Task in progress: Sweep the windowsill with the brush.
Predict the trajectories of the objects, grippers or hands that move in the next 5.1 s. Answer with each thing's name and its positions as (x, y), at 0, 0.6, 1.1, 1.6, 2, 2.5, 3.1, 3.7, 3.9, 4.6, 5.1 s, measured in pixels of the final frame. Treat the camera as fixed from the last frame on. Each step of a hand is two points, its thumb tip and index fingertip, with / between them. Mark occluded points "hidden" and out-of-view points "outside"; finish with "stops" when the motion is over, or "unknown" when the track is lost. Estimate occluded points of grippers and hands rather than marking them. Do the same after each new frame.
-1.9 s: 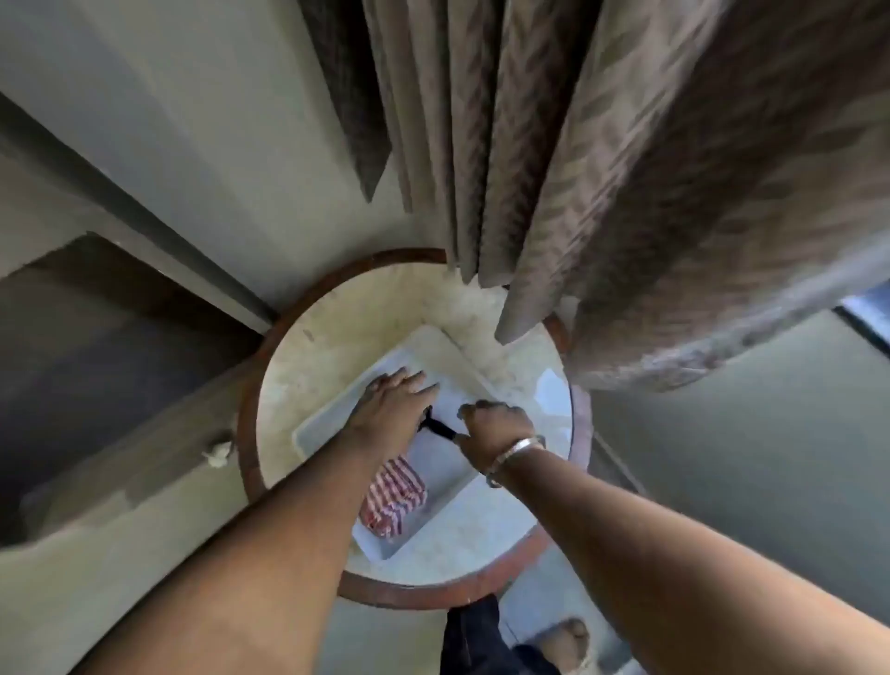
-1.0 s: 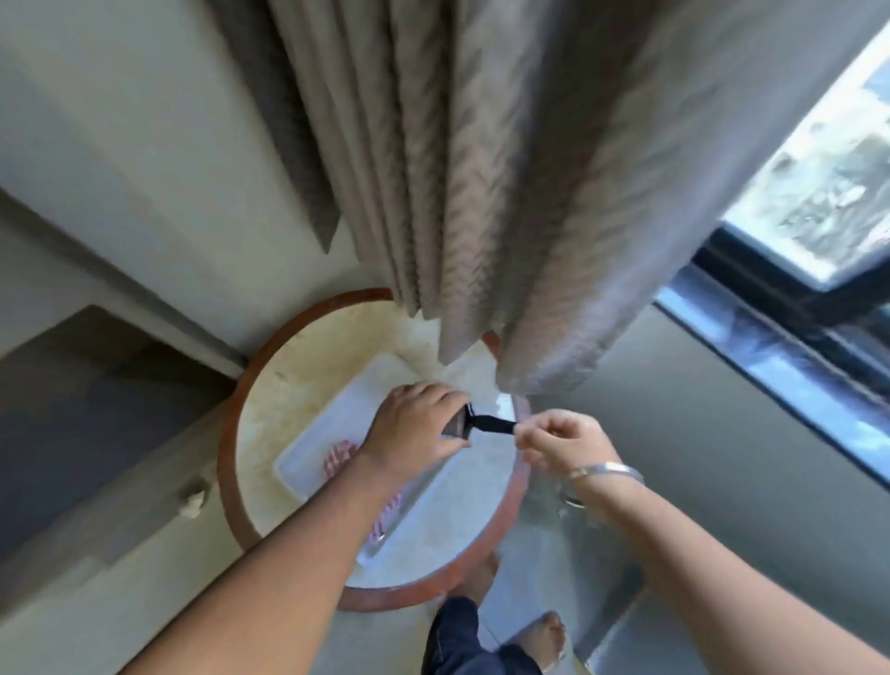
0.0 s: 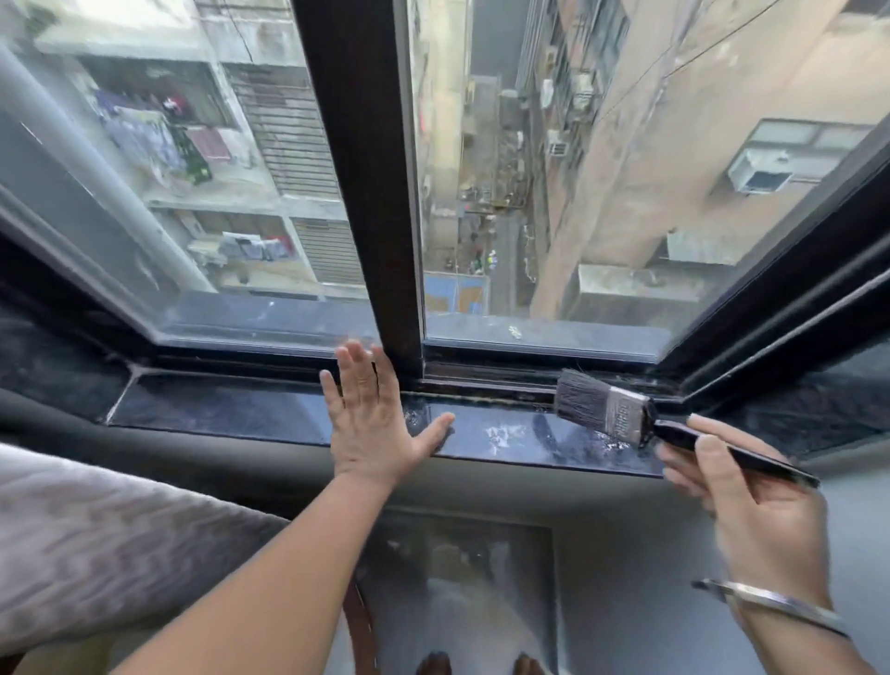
black-handled paintbrush: (656, 426) (486, 363) (663, 388) (516, 384) (580, 399) (666, 419) (690, 421) (655, 419) (651, 413) (677, 394) (664, 412)
right hand: (712, 437)/(692, 420) (495, 357)/(493, 353) (690, 393)/(686, 375) (528, 401)/(526, 379) (598, 419)/(600, 394) (662, 460)/(656, 429) (680, 460)/(683, 427) (649, 465)/(646, 424) (648, 470)/(640, 428) (679, 414)/(666, 393) (670, 441)/(645, 416)

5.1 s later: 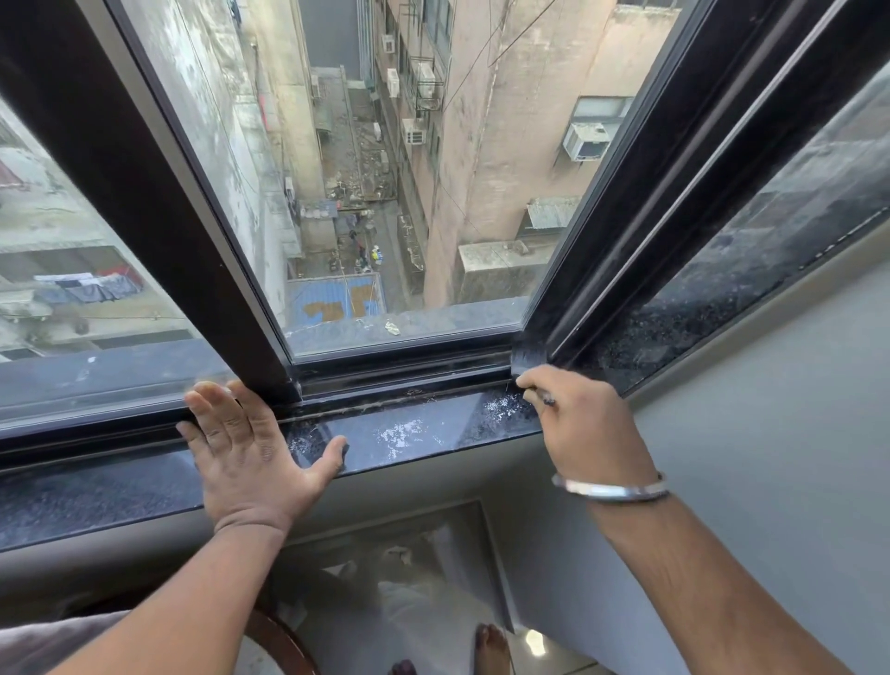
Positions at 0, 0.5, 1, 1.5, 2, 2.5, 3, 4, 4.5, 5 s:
black-handled paintbrush: (533, 374) (520, 354) (559, 377) (337, 396) (505, 387) (475, 389) (499, 400) (503, 400) (525, 408) (127, 485)
left hand: (338, 438)/(228, 381) (338, 437)/(225, 381) (340, 438)/(228, 381) (331, 432)/(228, 385) (344, 447)/(234, 384) (344, 447)/(234, 384) (343, 449)/(233, 384) (344, 445)/(234, 384) (341, 447)/(231, 385) (51, 480)/(69, 481)
right hand: (543, 399)/(518, 383) (538, 361)/(513, 349) (565, 407)/(547, 378) (361, 441)/(338, 412) (532, 415)/(509, 393) (498, 409)/(482, 392) (520, 425)/(505, 408) (533, 421)/(519, 413) (564, 406)/(582, 402) (233, 434)/(226, 439)

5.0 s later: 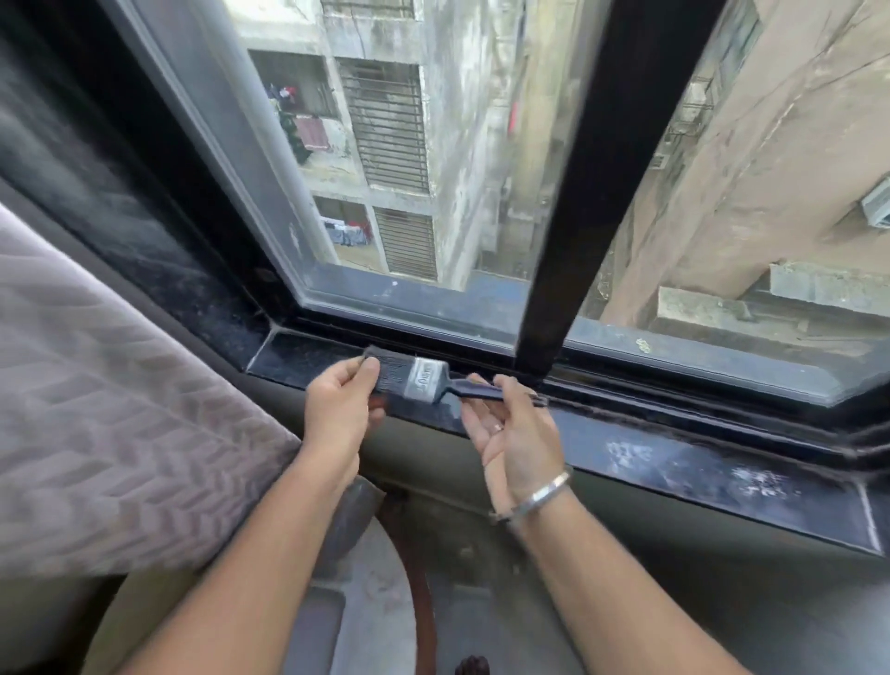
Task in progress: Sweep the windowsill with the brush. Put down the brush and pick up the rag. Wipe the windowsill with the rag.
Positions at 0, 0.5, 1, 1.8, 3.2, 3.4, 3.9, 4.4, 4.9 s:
black-handled paintbrush: (451, 385) (391, 372) stops
red and white checked rag: hidden hidden outside outside (559, 420) (732, 467) (629, 438) (817, 488) (835, 500)
left hand: (373, 359)/(382, 365) (363, 400)/(346, 361) outside outside (487, 371)/(432, 327) (491, 376)/(430, 328) (493, 379)/(432, 326) (572, 421)/(520, 342) (672, 470)/(678, 380)
right hand: (499, 382)/(494, 384) (468, 435)/(499, 414) outside outside (541, 467)/(539, 402) (714, 530)/(714, 471) (637, 500)/(622, 432) (832, 538)/(811, 473) (842, 580)/(842, 503)

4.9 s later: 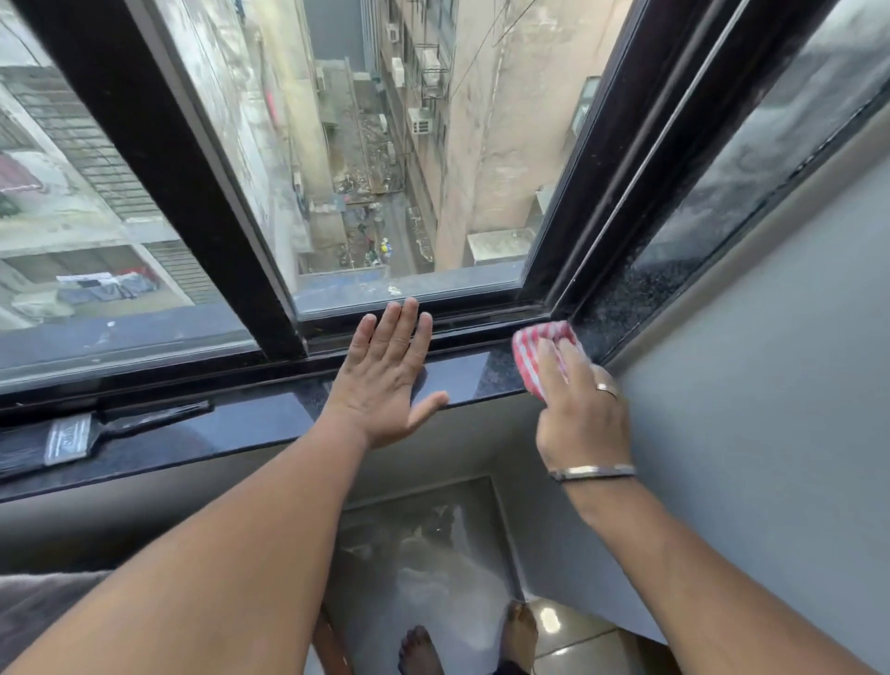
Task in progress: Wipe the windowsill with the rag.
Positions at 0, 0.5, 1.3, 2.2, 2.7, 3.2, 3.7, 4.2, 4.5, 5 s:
red and white checked rag: (544, 353) (532, 350) (537, 350) (540, 351) (539, 404) (469, 441) (432, 373) (564, 347) (576, 396) (564, 396)
left hand: (442, 387)/(416, 310) (439, 386)/(419, 312) (442, 394)/(420, 315) (441, 390)/(408, 314) (396, 411)/(367, 330) stops
right hand: (562, 408)/(550, 353) (543, 378)/(529, 335) (528, 391)/(545, 332) (552, 382)/(551, 342) (556, 408)/(525, 356) (492, 474)/(453, 427) (430, 411)/(412, 361) (559, 373)/(555, 324) (567, 431)/(569, 364) (574, 416)/(557, 354)

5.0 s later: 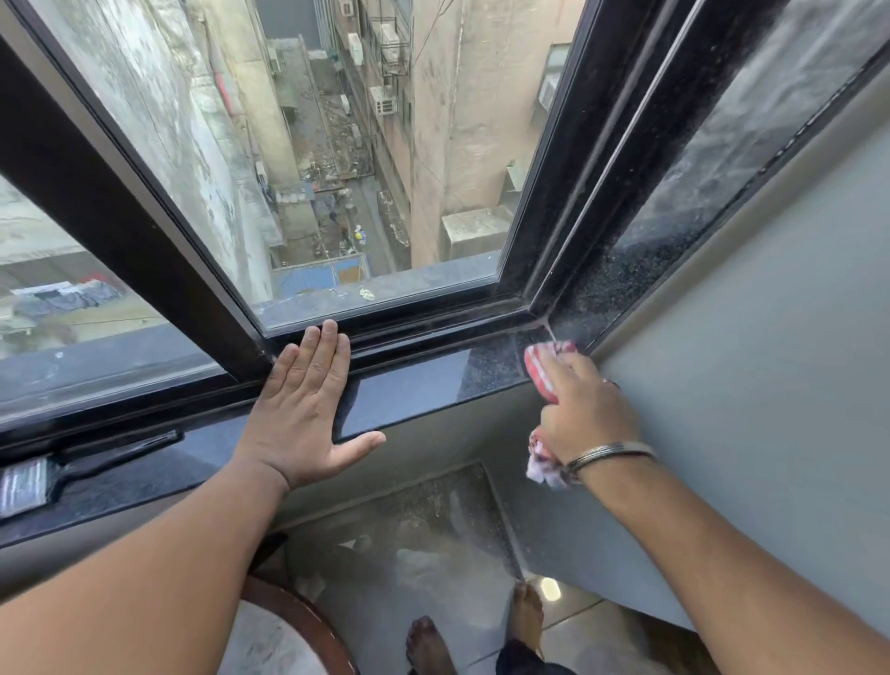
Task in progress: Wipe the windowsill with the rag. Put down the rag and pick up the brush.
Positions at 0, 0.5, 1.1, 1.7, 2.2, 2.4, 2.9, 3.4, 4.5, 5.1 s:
black-handled paintbrush: (60, 476) (60, 476) (60, 476) (60, 476) (60, 476) (60, 476) (60, 476) hidden (61, 475) (245, 561)
red and white checked rag: (549, 390) (417, 419) (278, 365) (516, 367) (464, 518) (515, 611) outside outside hidden outside
left hand: (383, 427)/(338, 340) (380, 429)/(337, 339) (321, 427)/(222, 364) (334, 429)/(234, 364) (385, 452)/(355, 404) (424, 429)/(421, 461) outside outside outside (121, 603)/(110, 568)
right hand: (561, 409)/(540, 347) (447, 451)/(396, 415) (324, 405)/(296, 360) (539, 390)/(525, 346) (489, 468)/(446, 426) (499, 491)/(474, 442) outside outside (150, 485)/(152, 450) (313, 546)/(318, 534)

